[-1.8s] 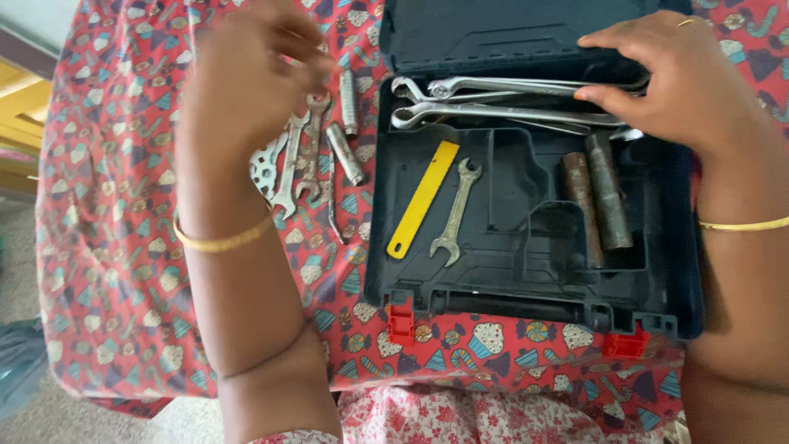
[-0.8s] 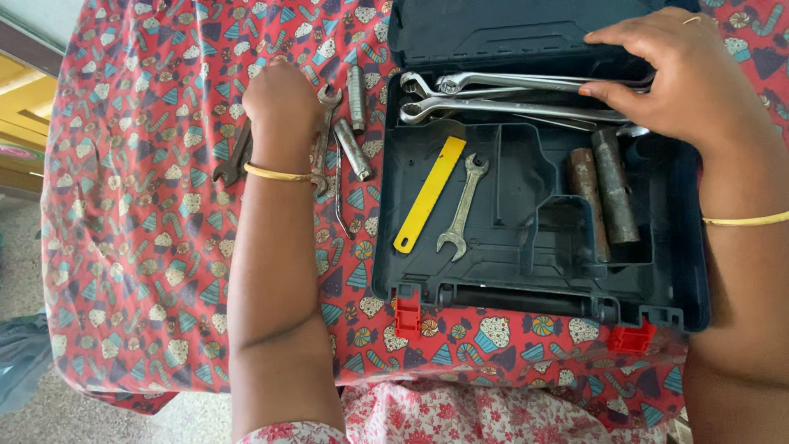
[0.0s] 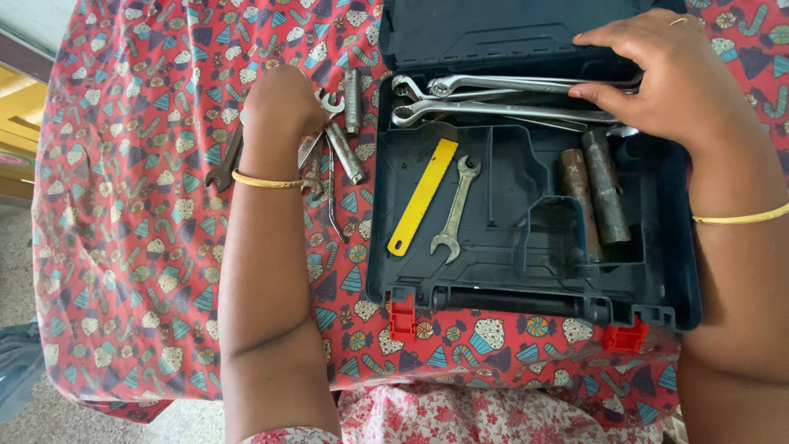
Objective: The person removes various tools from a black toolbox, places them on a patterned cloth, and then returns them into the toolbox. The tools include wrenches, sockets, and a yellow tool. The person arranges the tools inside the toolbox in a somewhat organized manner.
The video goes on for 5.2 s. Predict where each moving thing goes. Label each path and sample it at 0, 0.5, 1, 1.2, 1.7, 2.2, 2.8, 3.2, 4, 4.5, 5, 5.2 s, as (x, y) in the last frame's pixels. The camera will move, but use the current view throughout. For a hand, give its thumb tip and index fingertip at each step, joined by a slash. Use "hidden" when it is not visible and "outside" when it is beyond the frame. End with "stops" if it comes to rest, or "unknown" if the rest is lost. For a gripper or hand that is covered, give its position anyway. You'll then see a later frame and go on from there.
large shiny open-end wrench: (312, 136) (307, 83) (444, 211) (445, 215) (431, 224) (431, 224) (431, 224) (431, 224) (431, 224) (431, 224) (431, 224) hidden
rusty brown open-end wrench: (232, 150) (232, 150) (232, 150) (232, 150) (237, 132) (240, 121) (309, 97) (454, 183) (437, 205) (437, 205) (437, 205) hidden
flat multi-hole spanner: (266, 152) (266, 152) (266, 152) (266, 152) (266, 152) (266, 152) (266, 152) (266, 152) (249, 131) (331, 106) (439, 210) (444, 215)
left hand: (305, 124)/(299, 107) (306, 54)/(292, 52) (460, 190)/(441, 194) (462, 177)/(457, 177) (236, 107)/(245, 97) (236, 144)/(229, 136) (299, 138)/(295, 124) (442, 200)/(442, 192) (266, 138)/(231, 108) (311, 117)/(309, 109) (442, 185)/(428, 115) (434, 180)/(424, 113)
right hand: (576, 97)/(586, 43) (576, 94)/(587, 42) (580, 100)/(591, 46) (579, 99)/(591, 44) (620, 49)/(625, 25) (629, 37)/(623, 35) (650, 28)/(645, 31) (653, 27)/(649, 33) (654, 23)/(652, 29) (650, 31)/(634, 33) (650, 31)/(639, 29) (651, 31)/(643, 31)

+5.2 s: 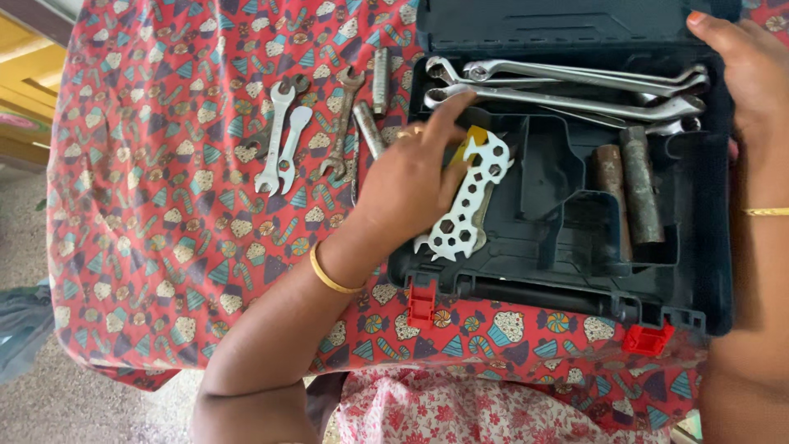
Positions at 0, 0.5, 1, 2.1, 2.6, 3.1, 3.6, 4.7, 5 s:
small silver open-end wrench: (275, 138) (277, 104) (313, 119) (457, 166) (440, 176) stops
dark grey open-end wrench: (269, 125) (269, 125) (269, 125) (269, 125) (287, 99) (301, 97) (462, 127) (461, 190) (461, 190)
left hand: (465, 162)/(464, 91) (288, 110)/(264, 82) (294, 96)/(291, 45) (460, 171)/(462, 101) (290, 102)/(275, 77) (300, 101)/(299, 82) (461, 144)/(458, 116) (344, 128)/(328, 87) (355, 137)/(328, 95)

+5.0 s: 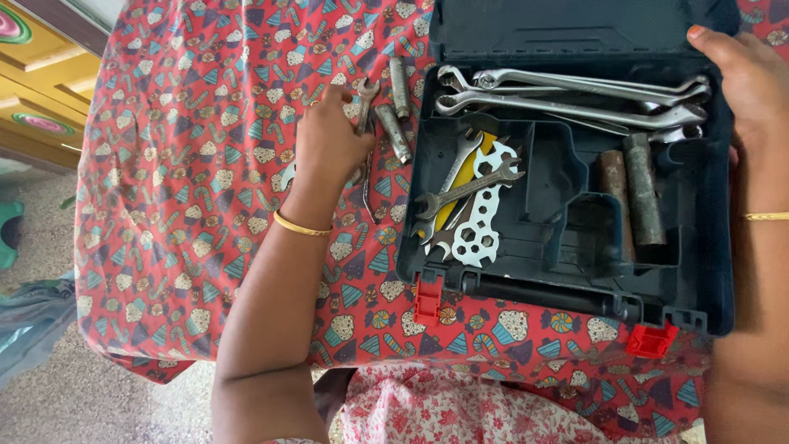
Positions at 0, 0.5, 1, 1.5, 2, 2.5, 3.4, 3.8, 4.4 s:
tarnished steel open-end wrench: (361, 123) (442, 146) (485, 200) stops
flat spanner with rounded end: (290, 173) (290, 173) (290, 173) (325, 127) (382, 115) (456, 198) stops
thin bent metal lever: (366, 174) (366, 174) (366, 174) (366, 174) (366, 174) (379, 148) (393, 118) (453, 186) (421, 198)
left hand: (369, 141)/(346, 101) (415, 161)/(415, 103) (462, 183)/(464, 148) (328, 127)/(318, 111) (372, 95)/(371, 59) (452, 151)/(458, 117) (392, 117)/(381, 57) (455, 164)/(450, 100) (405, 168)/(388, 78)

